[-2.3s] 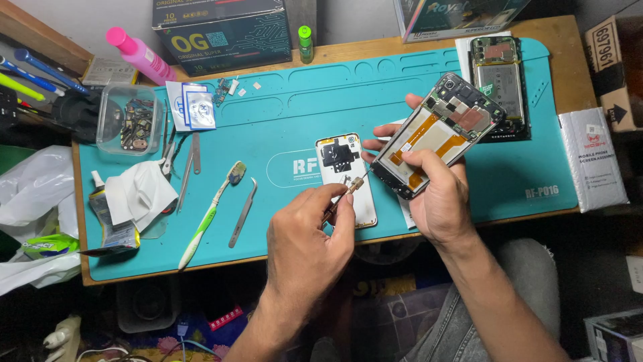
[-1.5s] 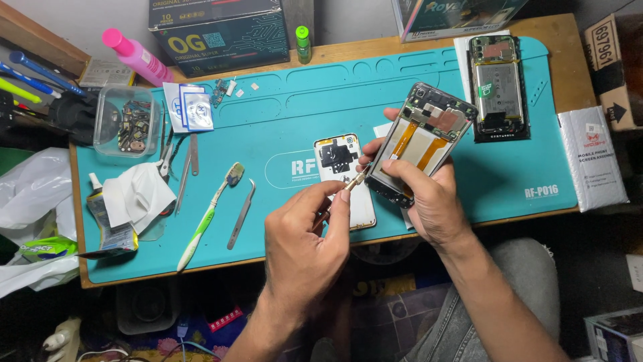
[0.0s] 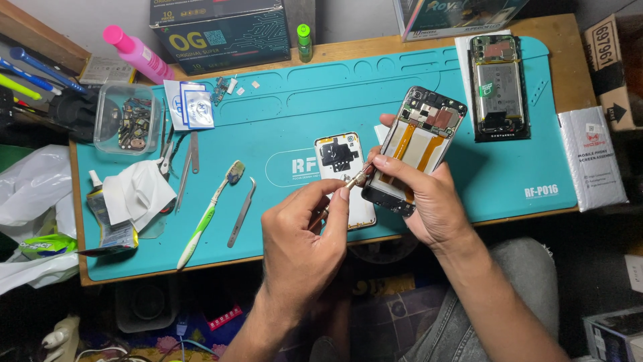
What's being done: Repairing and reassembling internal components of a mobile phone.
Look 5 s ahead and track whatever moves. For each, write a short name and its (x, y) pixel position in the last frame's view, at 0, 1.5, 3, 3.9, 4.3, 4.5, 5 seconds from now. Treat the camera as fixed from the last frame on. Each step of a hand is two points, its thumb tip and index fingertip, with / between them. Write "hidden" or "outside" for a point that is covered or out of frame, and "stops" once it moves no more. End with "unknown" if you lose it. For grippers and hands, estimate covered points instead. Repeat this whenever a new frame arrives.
opened phone chassis with orange flex cables: (416, 150) (413, 153) (419, 139) (420, 136) (424, 136) (423, 135) (410, 139)
small metal precision screwdriver: (342, 194) (340, 195) (369, 207) (373, 201) (371, 204) (373, 201) (339, 153)
left hand: (344, 191)/(347, 183) (347, 190)/(346, 182) (381, 207)/(360, 195) (378, 202)/(361, 221) (383, 200)/(376, 198) (383, 196)/(377, 209) (337, 149)/(355, 160)
right hand: (381, 162)/(386, 120) (379, 161)/(382, 122) (472, 134)/(391, 108) (473, 131)/(390, 103) (476, 129)/(395, 102) (475, 129)/(394, 101) (372, 147)/(377, 108)

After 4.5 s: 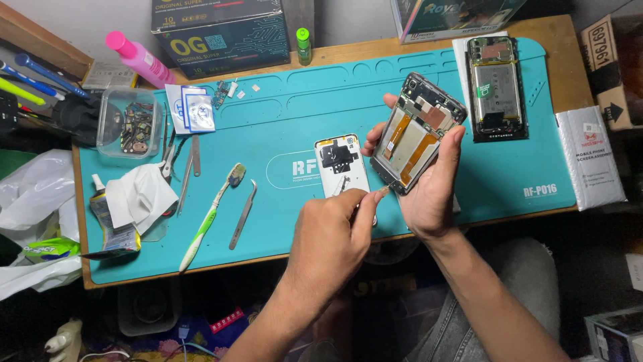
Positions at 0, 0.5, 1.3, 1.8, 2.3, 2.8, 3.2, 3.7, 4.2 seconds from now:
opened phone chassis with orange flex cables: (418, 134) (406, 138) (399, 142) (398, 143) (403, 139) (408, 139) (431, 126) stops
small metal precision screwdriver: (370, 200) (336, 153) (339, 161) (336, 161) (330, 175) (335, 170) (347, 190) stops
left hand: (380, 195)/(374, 207) (334, 148)/(352, 159) (346, 163)/(341, 148) (341, 164)/(337, 151) (340, 170)/(338, 165) (342, 173)/(338, 161) (352, 192)/(349, 181) stops
right hand: (468, 127)/(390, 101) (369, 147)/(373, 109) (364, 148)/(368, 113) (365, 145)/(367, 115) (369, 142)/(375, 111) (368, 144)/(375, 109) (405, 137)/(405, 90) (405, 136)/(402, 88) (408, 132)/(403, 90)

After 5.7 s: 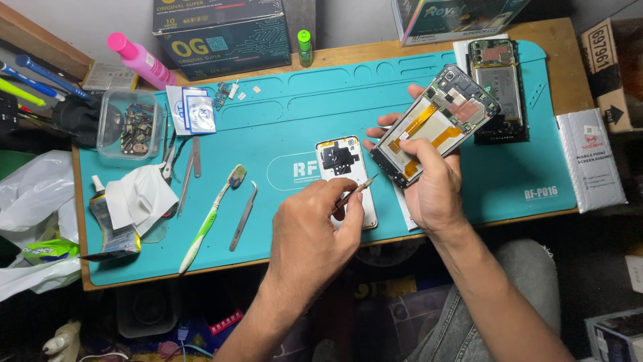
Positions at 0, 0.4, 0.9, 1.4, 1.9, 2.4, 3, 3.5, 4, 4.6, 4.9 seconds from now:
opened phone chassis with orange flex cables: (435, 127) (433, 127) (427, 128) (428, 127) (426, 127) (427, 128) (408, 148) (398, 148) (403, 148) stops
small metal precision screwdriver: (352, 194) (351, 193) (357, 185) (360, 184) (358, 184) (356, 188) (338, 175) (350, 166) (335, 177) (336, 185) (337, 185)
left hand: (356, 196)/(354, 188) (357, 194)/(353, 186) (359, 189)/(348, 203) (364, 186)/(351, 198) (365, 182)/(353, 188) (369, 189)/(354, 164) (348, 173)/(340, 164) (350, 176)/(344, 164) (345, 175)/(341, 164) (347, 179)/(345, 173) (347, 181)/(346, 172)
right hand: (410, 146)/(410, 90) (408, 147)/(406, 93) (401, 149)/(400, 94) (402, 146)/(400, 93) (401, 145)/(398, 94) (401, 147)/(398, 95) (372, 161)/(374, 121) (362, 165)/(364, 125) (370, 158)/(373, 119) (374, 156)/(380, 118) (377, 151)/(380, 118)

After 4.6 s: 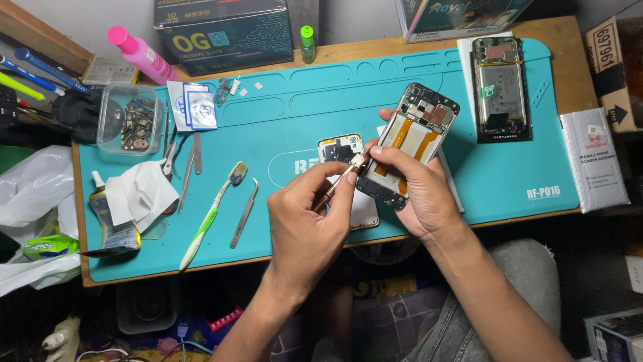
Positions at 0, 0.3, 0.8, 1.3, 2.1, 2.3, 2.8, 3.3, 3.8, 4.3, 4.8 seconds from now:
opened phone chassis with orange flex cables: (410, 145) (412, 144) (416, 142) (426, 132) (430, 133) (425, 136) (425, 135) (426, 135) (427, 136) (403, 152) (399, 154)
small metal precision screwdriver: (340, 181) (340, 181) (337, 185) (347, 199) (352, 184) (352, 181) (355, 178) (356, 179) (356, 180) (344, 167) (338, 173)
left hand: (351, 175)/(349, 169) (351, 177)/(350, 168) (345, 184)/(340, 170) (352, 200)/(348, 187) (349, 199)/(348, 179) (353, 189)/(339, 199) (348, 199)/(342, 192) (349, 199)/(344, 192) (357, 185)/(345, 202) (346, 178)/(339, 164) (344, 177)/(338, 165)
right hand: (378, 152)/(384, 113) (382, 147)/(384, 113) (399, 145)/(387, 111) (435, 120)/(402, 97) (428, 128)/(397, 102) (420, 131)/(390, 106) (420, 129)/(390, 106) (423, 127)/(393, 105) (421, 129)/(394, 106) (372, 158)/(372, 123) (368, 159)/(370, 126)

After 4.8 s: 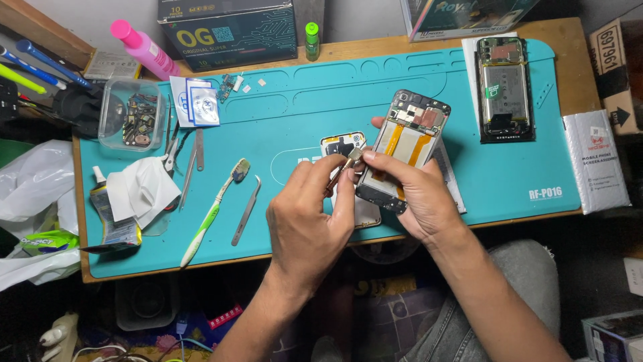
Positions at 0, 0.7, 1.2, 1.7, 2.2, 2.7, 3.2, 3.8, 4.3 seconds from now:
opened phone chassis with orange flex cables: (404, 151) (412, 147) (432, 127) (427, 126) (426, 126) (430, 123) (432, 124) (438, 118) (433, 109)
small metal precision screwdriver: (343, 169) (345, 177) (372, 206) (383, 202) (390, 198) (396, 195) (400, 194) (398, 190) (400, 183)
left hand: (349, 173)/(343, 161) (355, 175)/(350, 166) (378, 210)/(373, 202) (387, 212)/(386, 193) (393, 212)/(390, 195) (398, 203)/(382, 216) (402, 204)/(389, 208) (410, 182)/(401, 181) (393, 188)/(399, 201)
right hand: (373, 156)/(375, 122) (383, 149)/(387, 115) (501, 113)/(403, 93) (493, 116)/(398, 96) (485, 119)/(396, 98) (491, 113)/(400, 93) (492, 111)/(405, 93) (499, 102)/(410, 86) (493, 97)/(404, 80)

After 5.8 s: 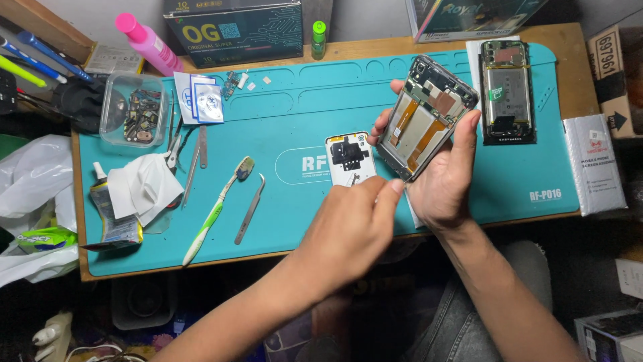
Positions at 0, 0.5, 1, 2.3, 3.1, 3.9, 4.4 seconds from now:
opened phone chassis with orange flex cables: (427, 119) (431, 117) (407, 142) (434, 146) (417, 136) (432, 126) (452, 163)
small metal precision screwdriver: hidden (393, 194) (330, 205) (298, 182) (349, 195) (341, 201) (304, 177)
left hand: (401, 188)/(391, 206) (393, 201)/(377, 204) (361, 196)/(355, 199) (300, 190)/(300, 172) (352, 203)/(348, 182) (347, 202)/(343, 187) (306, 186)/(297, 173)
right hand: (487, 110)/(396, 92) (497, 102)/(401, 86) (461, 105)/(375, 107) (434, 150)/(422, 125) (441, 132)/(393, 120) (470, 118)/(410, 105) (459, 167)/(463, 137)

